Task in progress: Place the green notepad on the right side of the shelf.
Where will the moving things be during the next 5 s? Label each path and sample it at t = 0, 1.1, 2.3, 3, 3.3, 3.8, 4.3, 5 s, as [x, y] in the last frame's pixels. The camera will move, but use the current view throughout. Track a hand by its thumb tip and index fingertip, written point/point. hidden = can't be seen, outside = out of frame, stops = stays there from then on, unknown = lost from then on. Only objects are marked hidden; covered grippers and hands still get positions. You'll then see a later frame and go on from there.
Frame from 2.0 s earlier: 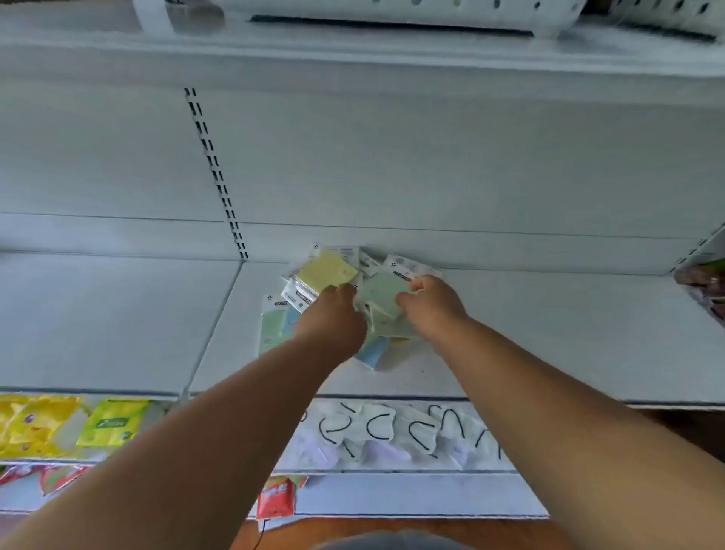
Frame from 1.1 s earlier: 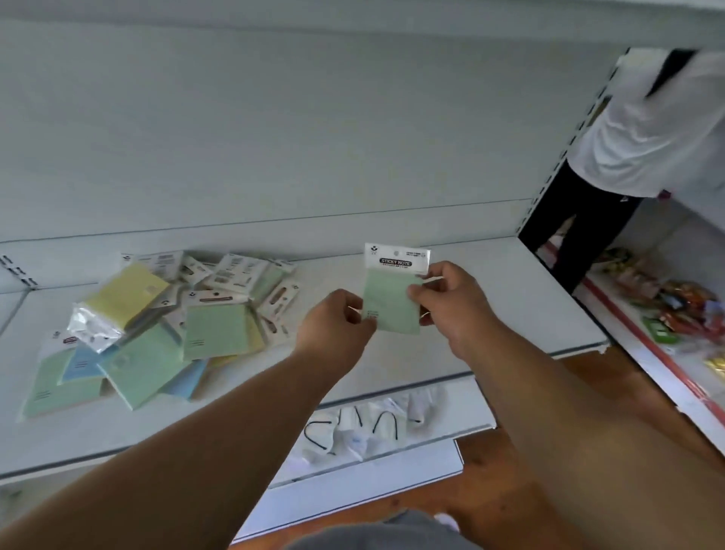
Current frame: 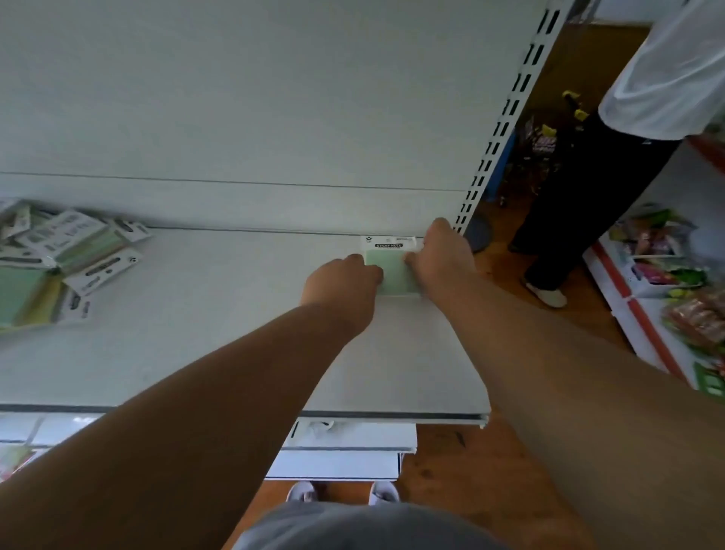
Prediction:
green sticky note pack: [391, 268] [264, 276] hidden hidden hidden hidden hidden hidden
green sticky note pack: [17, 291] [14, 287] [375, 261] [394, 265] [389, 267] [395, 265] stops
green sticky note pack: outside outside outside outside outside outside outside [147, 269]
left hand: [363, 283]/[375, 273] outside [333, 280]/[348, 259] [373, 283]/[382, 269] [348, 282]/[358, 262] [67, 310]/[89, 287] outside [94, 300]/[90, 247]
right hand: [416, 251]/[428, 240] [20, 274]/[48, 277] [388, 245]/[393, 246] [417, 248]/[422, 246] [398, 235]/[409, 237] [99, 266]/[114, 270] outside [125, 247]/[156, 242]

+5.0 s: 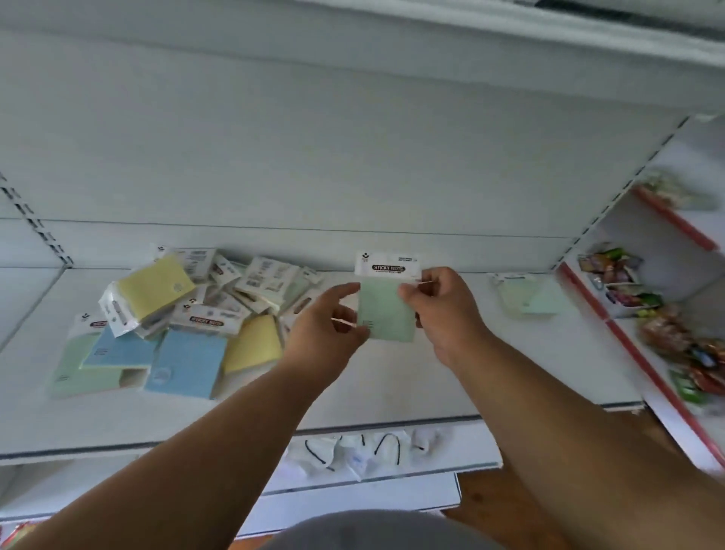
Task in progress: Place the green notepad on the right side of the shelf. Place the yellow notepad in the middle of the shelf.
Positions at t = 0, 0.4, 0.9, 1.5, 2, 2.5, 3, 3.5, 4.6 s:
green sticky note pack: [386, 304] [526, 291] [521, 291] [531, 293] stops
yellow sticky note pack: [267, 279] [267, 279] [267, 279] [267, 279] [267, 279] [262, 273] [375, 295] [462, 311] [420, 291]
left hand: [366, 330]/[362, 287] [523, 311]/[518, 287] [526, 305]/[521, 297] [474, 319]/[468, 303] [249, 360]/[249, 339] [242, 332]/[244, 313] [346, 311]/[335, 312] [448, 310]/[430, 295] [395, 305]/[395, 288]
right hand: [397, 285]/[411, 281] [552, 277]/[555, 271] [545, 279]/[548, 270] [485, 281]/[491, 274] [266, 322]/[274, 309] [273, 277]/[282, 272] [397, 309]/[397, 300] [483, 311]/[487, 309] [414, 283]/[424, 283]

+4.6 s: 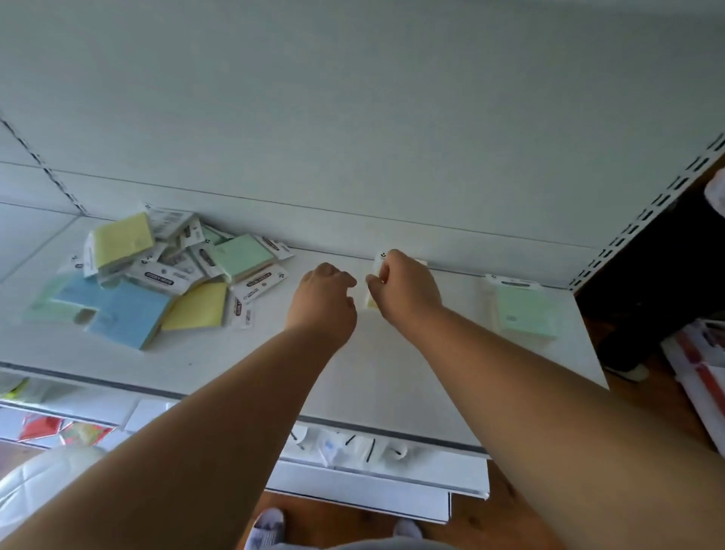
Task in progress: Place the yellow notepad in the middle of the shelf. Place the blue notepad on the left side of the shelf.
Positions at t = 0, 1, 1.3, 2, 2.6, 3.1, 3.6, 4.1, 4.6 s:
green sticky note pack: [239, 256] [248, 252] [287, 272] [525, 298] [509, 303] [525, 306] stops
blue sticky note pack: [131, 311] [131, 311] [131, 311] [131, 311] [131, 311] [131, 311] [153, 306] [285, 282] [311, 273]
left hand: [343, 294]/[352, 276] [213, 270]/[236, 259] [251, 276]/[260, 265] [506, 316]/[511, 298] [493, 322]/[493, 300] [225, 328]/[234, 311] [118, 324]/[121, 302] [244, 309]/[262, 276] [284, 292]/[302, 278]
right hand: [371, 274]/[384, 275] [260, 252]/[273, 249] [298, 263]/[302, 249] [556, 286]/[558, 276] [519, 285]/[528, 276] [252, 294]/[261, 294] [141, 291]/[160, 283] [296, 263]/[300, 257] [337, 261]/[339, 251]

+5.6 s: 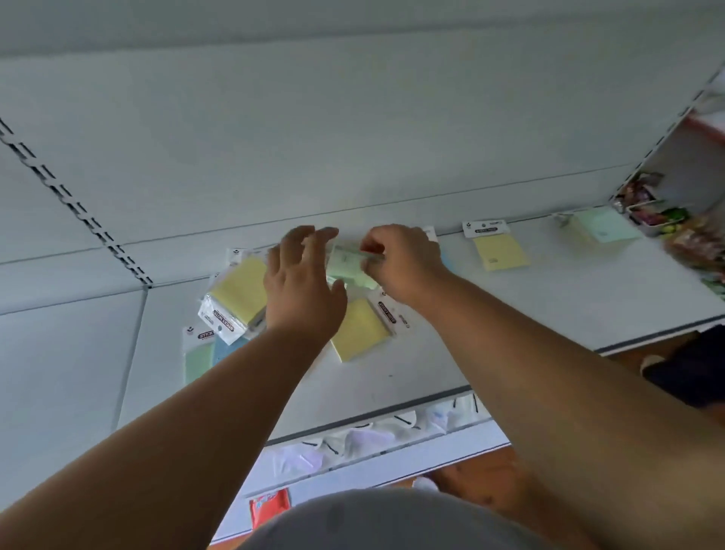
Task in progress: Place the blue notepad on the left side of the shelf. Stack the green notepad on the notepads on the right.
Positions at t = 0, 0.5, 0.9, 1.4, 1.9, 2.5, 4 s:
green sticky note pack: [352, 266] [474, 276] [601, 291] [619, 289] [611, 298] [635, 285] [635, 285]
yellow sticky note pack: [360, 328] [360, 328] [360, 328] [360, 328] [360, 328] [373, 320] [496, 243]
left hand: [335, 284]/[334, 238] [460, 282]/[458, 271] [619, 300]/[603, 280] [662, 309]/[640, 297] [646, 305]/[629, 295] [386, 334]/[378, 323] [499, 256]/[480, 250]
right hand: [364, 261]/[360, 251] [492, 269]/[505, 260] [640, 283]/[640, 263] [654, 268]/[653, 245] [645, 267]/[649, 254] [393, 312]/[401, 307] [506, 228]/[506, 222]

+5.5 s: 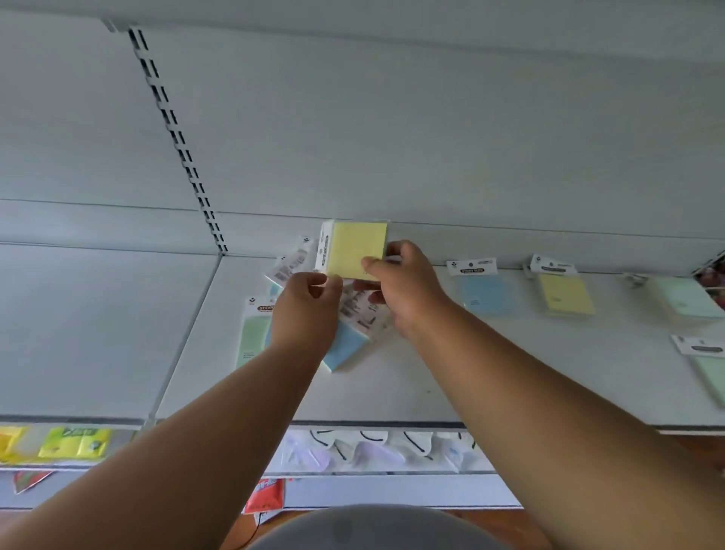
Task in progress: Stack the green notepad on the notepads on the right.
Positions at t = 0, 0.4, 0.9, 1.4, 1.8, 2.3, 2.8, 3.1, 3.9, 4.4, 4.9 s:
yellow sticky note pack: [356, 249] [489, 291] [567, 287] [556, 292] [572, 289] stops
yellow sticky note pack: [365, 311] [365, 311] [365, 311] [365, 311] [365, 311] [363, 299] [354, 283] [385, 301] [614, 370] [622, 378] [613, 379]
left hand: [337, 275]/[329, 278] [472, 287]/[468, 270] [575, 304]/[566, 291] [550, 309]/[544, 289] [395, 323]/[395, 303] [335, 330]/[330, 289] [329, 301]/[331, 305] [363, 327]/[359, 315] [596, 395]/[586, 386] [597, 394]/[577, 378] [406, 352]/[396, 339]
right hand: [365, 261]/[373, 255] [515, 282]/[514, 289] [588, 274]/[591, 276] [575, 273]/[580, 272] [426, 290]/[437, 298] [379, 292]/[401, 278] [390, 275]/[397, 274] [400, 293]/[407, 294] [619, 354]/[625, 364] [615, 347]/[621, 348] [414, 336]/[429, 343]

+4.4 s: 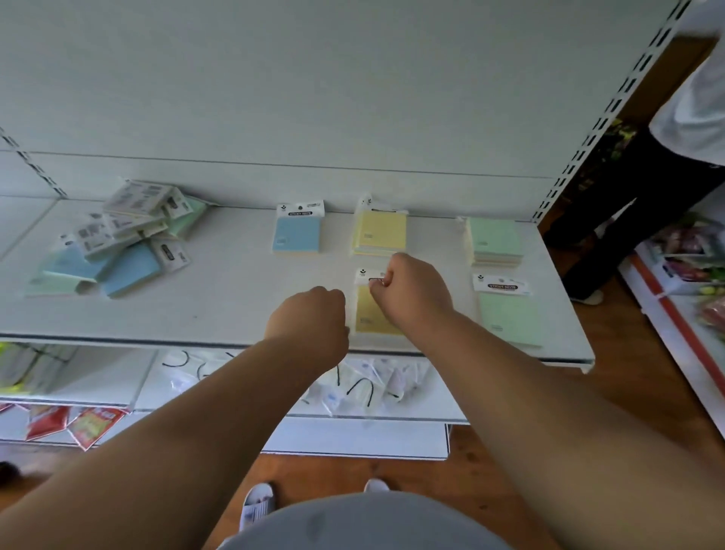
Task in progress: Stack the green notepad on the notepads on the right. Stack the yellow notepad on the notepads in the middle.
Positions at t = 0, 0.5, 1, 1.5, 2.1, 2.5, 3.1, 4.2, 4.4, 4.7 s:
yellow sticky note pack: [375, 306] [351, 304] [351, 304] [351, 304] [351, 304] [351, 304] [351, 304] [351, 304] [351, 304] hidden
blue sticky note pack: [131, 268] [131, 268] [126, 262] [191, 249] [296, 222] [290, 229] stops
yellow sticky note pack: [100, 237] [100, 237] [100, 237] [100, 237] [100, 237] [100, 237] [113, 242] [151, 242] [206, 260] [323, 288]
left hand: [344, 319]/[336, 306] [161, 277]/[164, 268] [98, 281]/[115, 269] [164, 255]/[164, 252] [276, 237]/[270, 215] [272, 236]/[266, 217] [79, 253]/[85, 230] [104, 259]/[117, 235] [161, 272]/[167, 247] [290, 304]/[289, 278]
right hand: [376, 277]/[389, 279] [166, 262]/[179, 268] [130, 253]/[150, 258] [204, 239]/[211, 234] [304, 205]/[318, 207] [306, 210]/[318, 190] [120, 234]/[129, 231] [162, 232]/[168, 235] [221, 247]/[229, 248] [346, 275]/[350, 276]

